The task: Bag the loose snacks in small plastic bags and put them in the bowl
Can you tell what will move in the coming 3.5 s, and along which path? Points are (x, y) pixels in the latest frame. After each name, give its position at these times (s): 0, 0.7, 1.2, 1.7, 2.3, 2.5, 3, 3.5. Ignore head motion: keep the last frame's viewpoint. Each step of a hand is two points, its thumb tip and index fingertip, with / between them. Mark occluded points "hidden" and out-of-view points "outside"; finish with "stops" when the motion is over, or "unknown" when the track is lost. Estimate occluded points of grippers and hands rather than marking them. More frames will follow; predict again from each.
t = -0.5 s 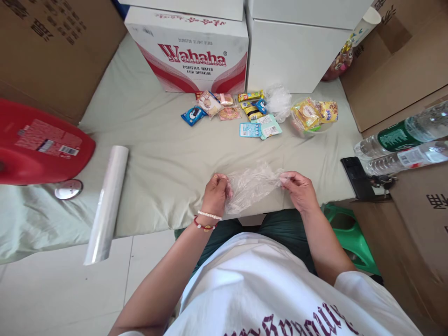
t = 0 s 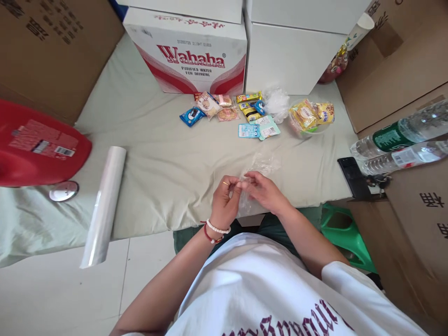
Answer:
clear plastic bag: (256, 183) (229, 174) (242, 173) (236, 173) stops
beige snack packet: (207, 105) (207, 105) (207, 105) (207, 105) (206, 106) (215, 112) (231, 171) (240, 168)
left hand: (240, 182)/(239, 185) (208, 197)/(222, 186) (216, 178)/(215, 162) (214, 178)/(206, 159) stops
right hand: (243, 182)/(245, 179) (253, 174)/(252, 174) (288, 179)/(287, 178) (277, 167)/(276, 161) (213, 111)/(213, 107) (224, 122)/(219, 118) (241, 180)/(231, 171) unknown

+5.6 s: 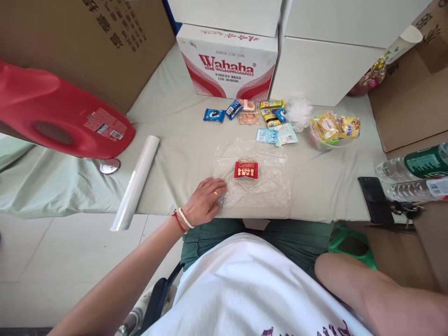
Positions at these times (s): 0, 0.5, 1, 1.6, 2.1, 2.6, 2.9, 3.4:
clear plastic bag: (253, 177) (250, 176) (249, 168) (251, 165) (250, 165) (247, 168) (247, 168) (261, 170)
left hand: (219, 203)/(228, 192) (216, 188)/(220, 188) (222, 159)/(223, 163) (198, 152)/(201, 146) (239, 172)/(249, 167) unknown

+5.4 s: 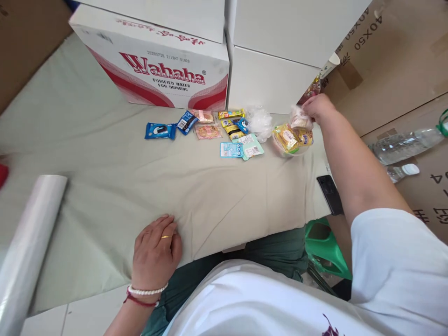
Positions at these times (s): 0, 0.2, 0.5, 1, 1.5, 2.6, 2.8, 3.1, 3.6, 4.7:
clear plastic bag: hidden hidden hidden hidden hidden hidden (258, 122) (270, 149) (251, 202) (236, 217)
left hand: (175, 231)/(180, 225) (174, 232)/(180, 225) (174, 232)/(180, 225) (174, 232)/(180, 225) (174, 232)/(180, 224) (174, 231)/(180, 225) (174, 232)/(179, 225) (175, 233)/(179, 227) (241, 224)/(229, 204) (225, 209)/(223, 199)

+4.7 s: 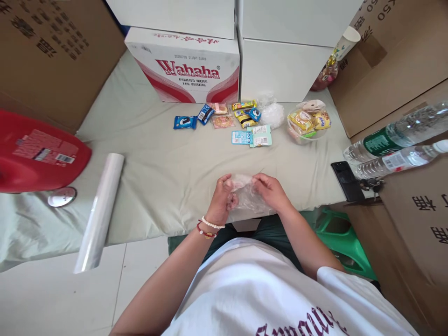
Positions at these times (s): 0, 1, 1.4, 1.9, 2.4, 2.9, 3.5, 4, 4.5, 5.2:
clear plastic bag: (244, 192) (233, 181) (237, 177) (247, 174) (248, 177) (243, 175) (236, 184) stops
pink snack packet: (220, 108) (220, 108) (220, 108) (220, 108) (220, 108) (220, 108) (217, 107) (223, 105) (224, 120) (224, 126)
left hand: (233, 180)/(234, 177) (204, 174)/(199, 180) (206, 185)/(217, 184) (214, 190)/(219, 170) (209, 181)/(209, 167) (216, 178)/(218, 167) (215, 193)/(210, 173) stops
right hand: (251, 181)/(251, 184) (256, 170)/(261, 172) (251, 169)/(257, 173) (268, 182)/(270, 175) (224, 193)/(219, 179) (223, 199)/(217, 185) (225, 109)/(222, 109) (227, 109)/(228, 107) (224, 119)/(223, 113) (226, 134)/(226, 128)

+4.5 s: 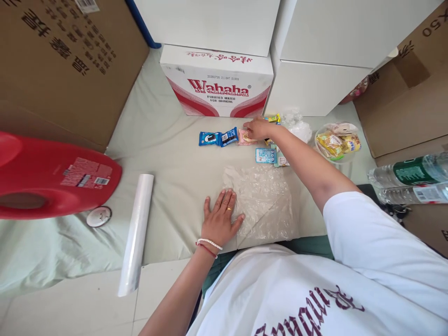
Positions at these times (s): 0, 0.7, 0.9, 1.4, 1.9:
pink snack packet: (246, 134) (251, 147) (253, 190) (252, 198) (256, 203)
clear orange snack packet: (249, 140) (252, 151) (254, 195) (254, 203) (256, 208)
right hand: (248, 135)/(246, 128) (254, 157)/(254, 149) (257, 196)/(255, 191) (261, 206)/(257, 198) (263, 210)/(257, 198)

